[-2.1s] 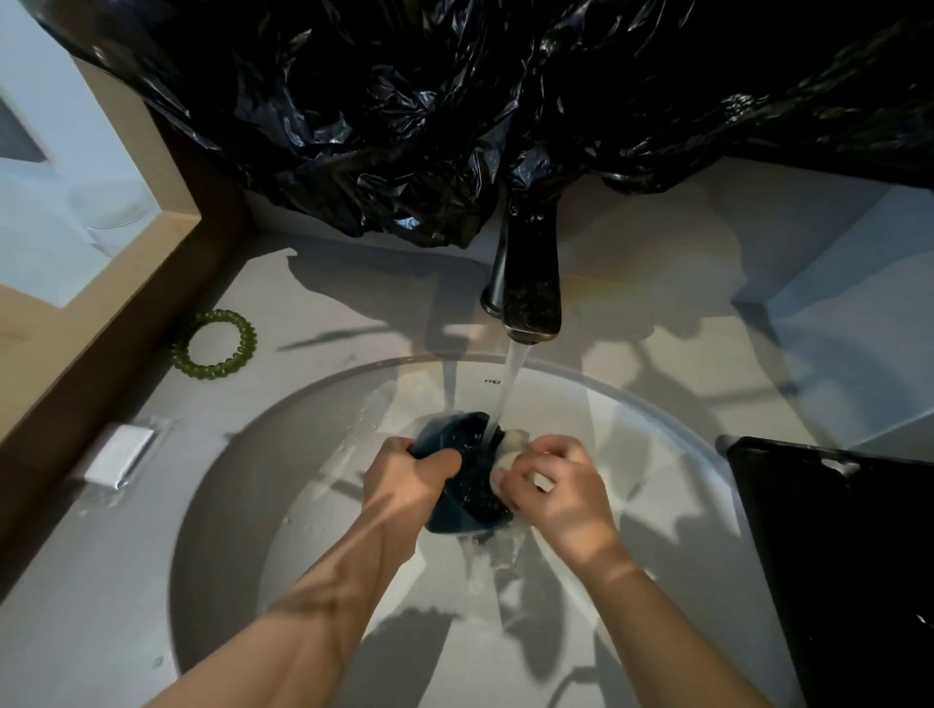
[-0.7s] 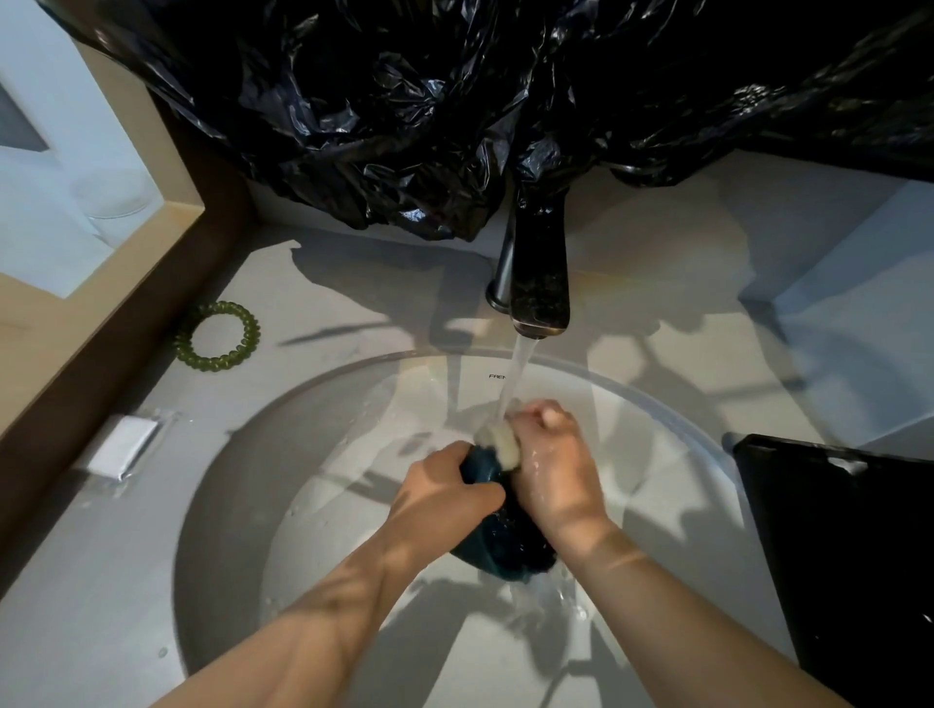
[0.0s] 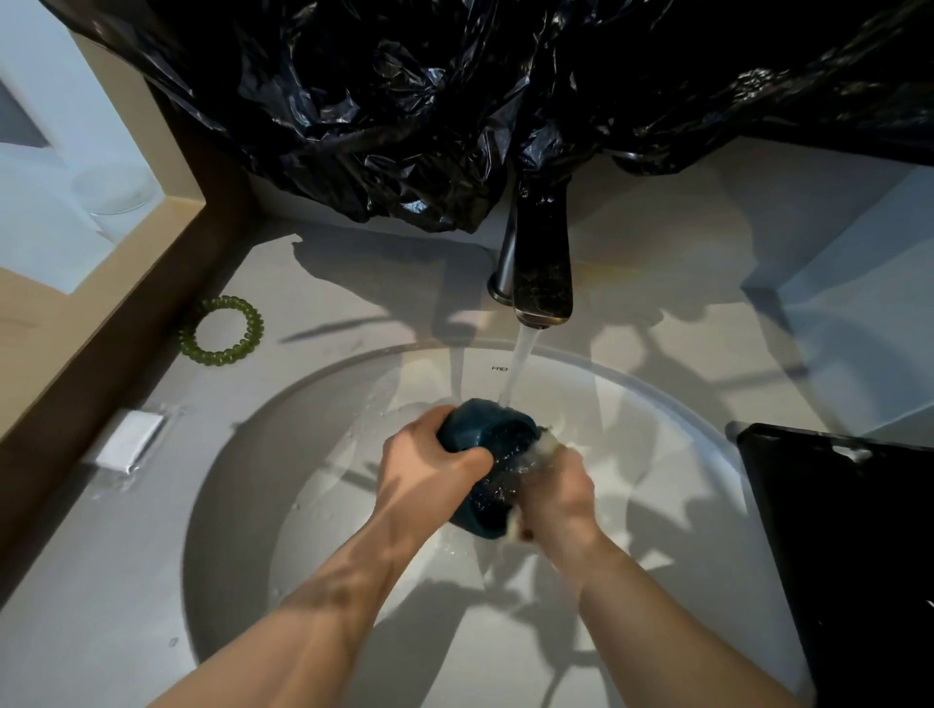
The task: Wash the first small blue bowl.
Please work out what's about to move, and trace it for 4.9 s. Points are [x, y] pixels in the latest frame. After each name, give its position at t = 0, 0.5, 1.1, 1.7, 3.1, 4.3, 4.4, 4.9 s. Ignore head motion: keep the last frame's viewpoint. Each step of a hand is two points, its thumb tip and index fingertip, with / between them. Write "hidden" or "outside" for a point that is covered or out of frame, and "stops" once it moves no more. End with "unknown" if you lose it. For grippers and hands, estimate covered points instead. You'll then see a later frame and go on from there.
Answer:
small blue hexagonal bowl: [489, 464] [492, 452] [501, 469] [494, 470] [488, 474] [484, 414] [483, 414] [503, 452]
cream dishcloth with yellow spots: [531, 470] [520, 467] [516, 489] [517, 468] [515, 481] [498, 483] [485, 482] [521, 450]
left hand: [480, 461]/[491, 428] [479, 456]/[494, 422] [489, 464]/[503, 428] [495, 452]/[494, 439] [498, 446]/[496, 425] [477, 417]/[475, 380] [476, 416]/[469, 376] [505, 435]/[503, 398]
right hand: [521, 463]/[511, 451] [519, 438]/[534, 415] [516, 441]/[541, 374] [520, 438]/[531, 370] [499, 415]/[529, 384] [484, 453]/[480, 456] [481, 464]/[472, 459] [534, 419]/[519, 422]

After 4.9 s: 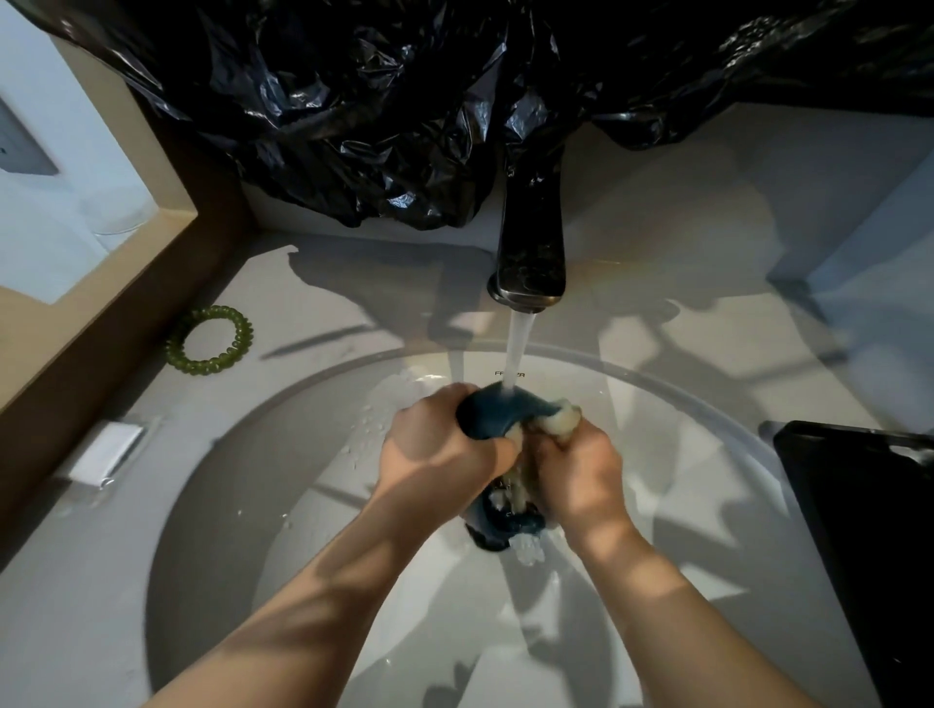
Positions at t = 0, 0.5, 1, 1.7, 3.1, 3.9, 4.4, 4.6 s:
small blue hexagonal bowl: [505, 460] [487, 527] [486, 436] [500, 426] [502, 468] [504, 442] [504, 424] [486, 434]
cream dishcloth with yellow spots: [528, 460] [505, 442] [497, 505] [510, 491] [534, 466] [522, 472] [516, 480] [523, 477]
left hand: [507, 441]/[504, 401] [504, 497]/[504, 461] [474, 424]/[454, 384] [484, 421]/[461, 372] [499, 449]/[499, 422] [490, 445]/[482, 425] [493, 423]/[471, 410] [476, 370]/[485, 404]
right hand: [542, 426]/[525, 429] [516, 449]/[499, 451] [479, 487]/[472, 469] [501, 471]/[474, 456] [550, 424]/[535, 421] [538, 448]/[529, 439] [499, 469]/[487, 461] [510, 465]/[501, 455]

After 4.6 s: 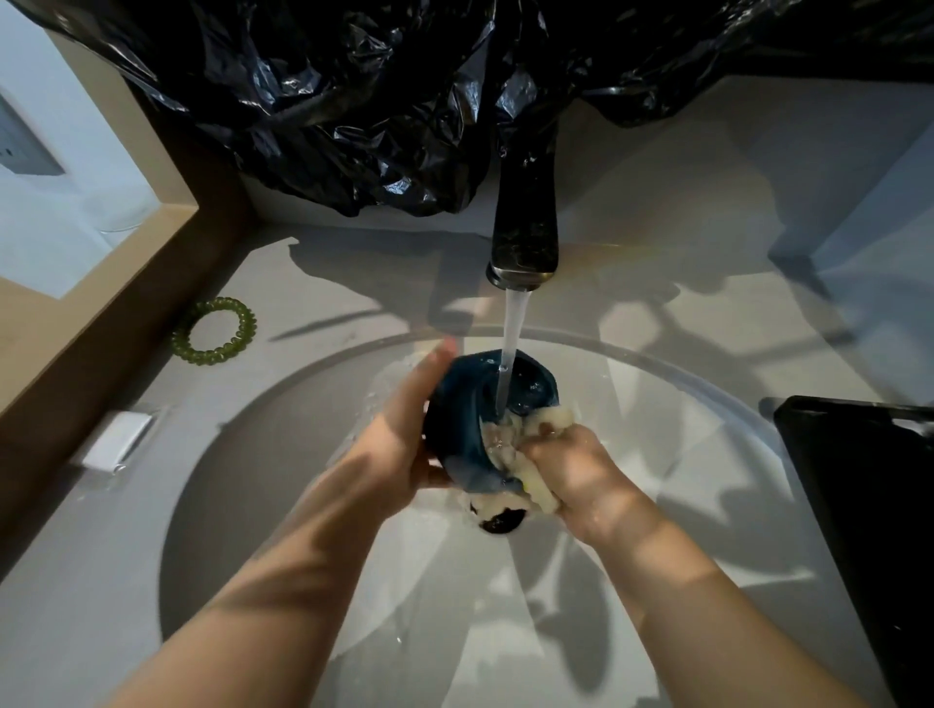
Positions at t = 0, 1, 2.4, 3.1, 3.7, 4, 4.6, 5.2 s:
small blue hexagonal bowl: [487, 418] [488, 433] [488, 439] [487, 434] [525, 427] [517, 434] [503, 456] [477, 430]
cream dishcloth with yellow spots: [525, 460] [538, 428] [539, 410] [532, 384] [536, 419] [538, 437] [543, 476] [517, 394]
left hand: [475, 353]/[486, 388] [482, 386]/[519, 416] [489, 387]/[527, 427] [484, 379]/[525, 421] [478, 350]/[525, 401] [491, 354]/[522, 385] [472, 362]/[499, 397] [448, 349]/[473, 376]
right hand: [512, 448]/[503, 439] [505, 379]/[462, 440] [453, 406]/[441, 402] [454, 445]/[449, 405] [555, 354]/[516, 373] [605, 377]/[580, 401] [488, 357]/[472, 366] [505, 386]/[491, 351]

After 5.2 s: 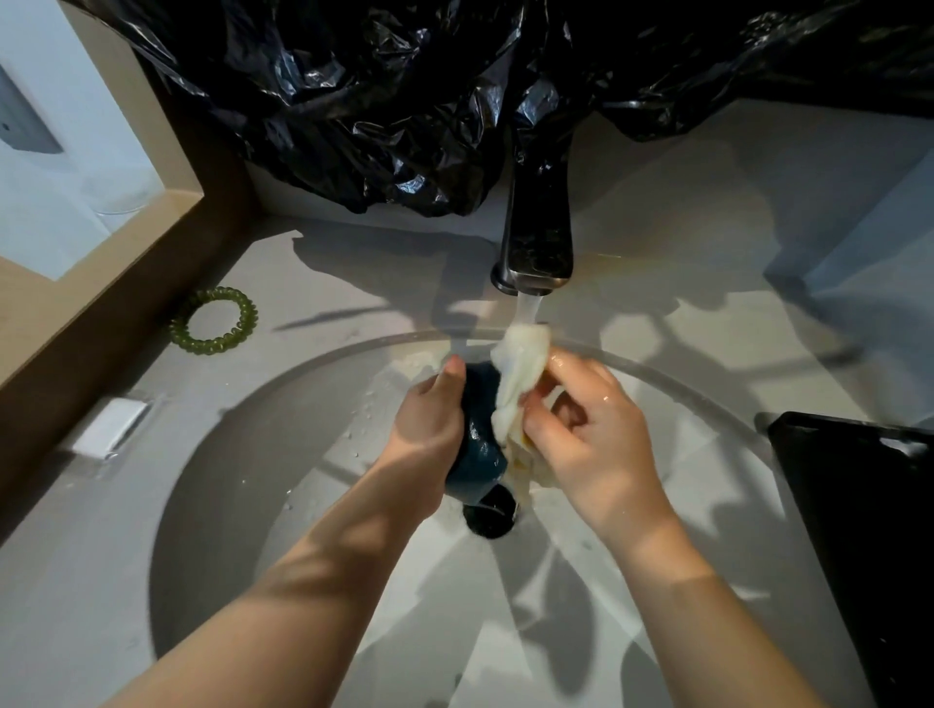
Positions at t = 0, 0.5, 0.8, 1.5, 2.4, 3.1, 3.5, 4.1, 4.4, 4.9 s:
small blue hexagonal bowl: [477, 432] [454, 465] [510, 448] [505, 446] [481, 405] [489, 415] [493, 420] [504, 454] [503, 428] [501, 445]
cream dishcloth with yellow spots: [521, 397] [468, 378] [555, 469] [528, 516] [474, 519] [484, 378] [515, 542] [560, 514] [540, 537] [533, 527]
left hand: [452, 350]/[476, 378] [456, 375]/[474, 390] [502, 358]/[523, 401] [497, 366]/[520, 401] [423, 358]/[471, 377] unknown
right hand: [510, 389]/[498, 354] [438, 426]/[441, 356] [553, 357]/[499, 391] [535, 358]/[489, 376] [533, 412]/[524, 389] [459, 428]/[429, 381] [535, 376]/[512, 358] [554, 372]/[516, 400] [552, 368]/[503, 383] [549, 361]/[534, 392]

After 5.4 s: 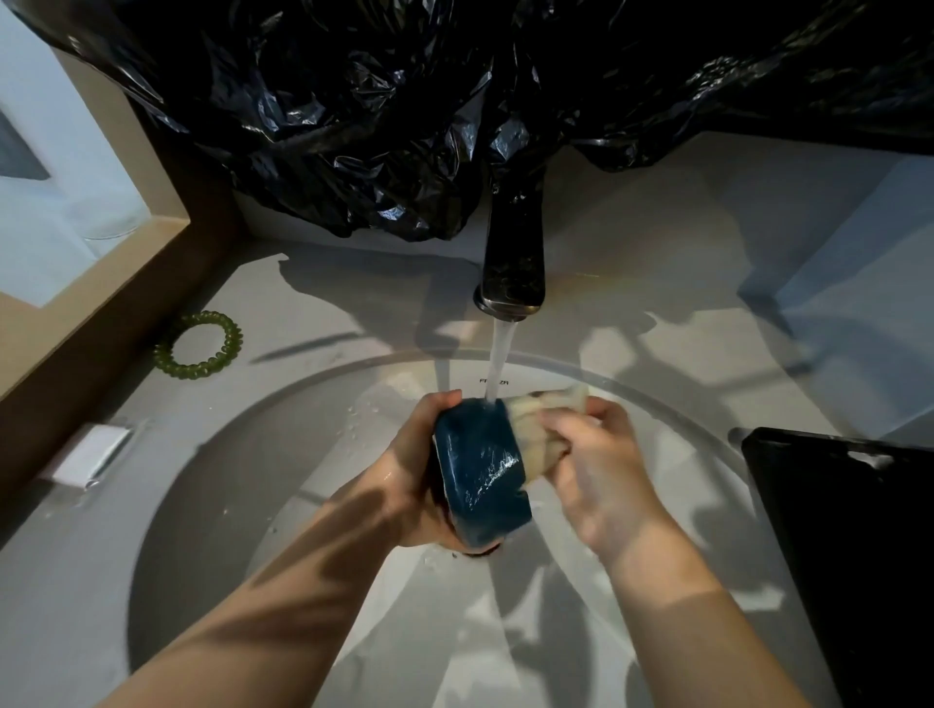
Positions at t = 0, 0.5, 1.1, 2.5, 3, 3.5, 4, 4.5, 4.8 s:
small blue hexagonal bowl: [480, 472] [478, 477] [478, 474] [462, 451] [455, 458] [456, 450] [492, 461] [493, 424] [489, 448]
cream dishcloth with yellow spots: [543, 428] [512, 415] hidden [552, 425] [530, 475] [515, 463] [542, 436] [508, 497] [536, 463]
left hand: [473, 397]/[508, 450] [488, 409]/[515, 444] [497, 412]/[520, 446] [451, 389]/[474, 428] [451, 391]/[471, 434] [456, 383]/[487, 421] [507, 458]/[488, 397] [487, 443]/[481, 377] [485, 449]/[473, 387]
right hand: [532, 417]/[545, 402] [483, 428]/[462, 430] [484, 438]/[481, 451] [581, 386]/[591, 376] [534, 392]/[547, 438] [480, 451]/[497, 447] [538, 429]/[532, 426] [505, 457]/[485, 445] [535, 435]/[524, 421]

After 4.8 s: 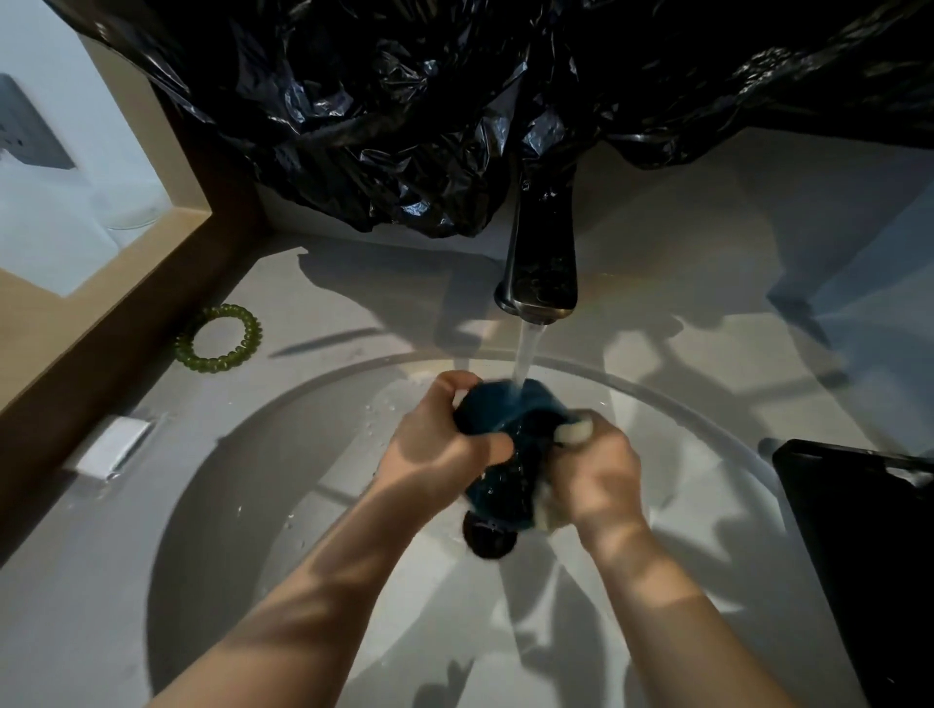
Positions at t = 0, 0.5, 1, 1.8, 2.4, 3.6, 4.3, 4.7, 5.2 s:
small blue hexagonal bowl: [509, 451] [505, 413] [520, 418] [518, 484] [514, 497] [482, 467] [519, 504] [757, 478] outside
cream dishcloth with yellow spots: [556, 467] [507, 500] [522, 503] [558, 460] [545, 440] [600, 577] [645, 634] [926, 623] outside
left hand: [505, 453]/[494, 388] [489, 419]/[472, 375] [507, 431]/[484, 388] [508, 443]/[505, 405] [519, 485]/[516, 431] [469, 505]/[467, 409] [506, 537]/[494, 422] [745, 432]/[701, 414] outside
right hand: [555, 439]/[544, 424] [487, 477]/[474, 462] [519, 458]/[502, 453] [554, 441]/[545, 453] [540, 439]/[528, 431] [561, 521]/[567, 537] [641, 550]/[650, 583] [892, 503]/[911, 555] outside

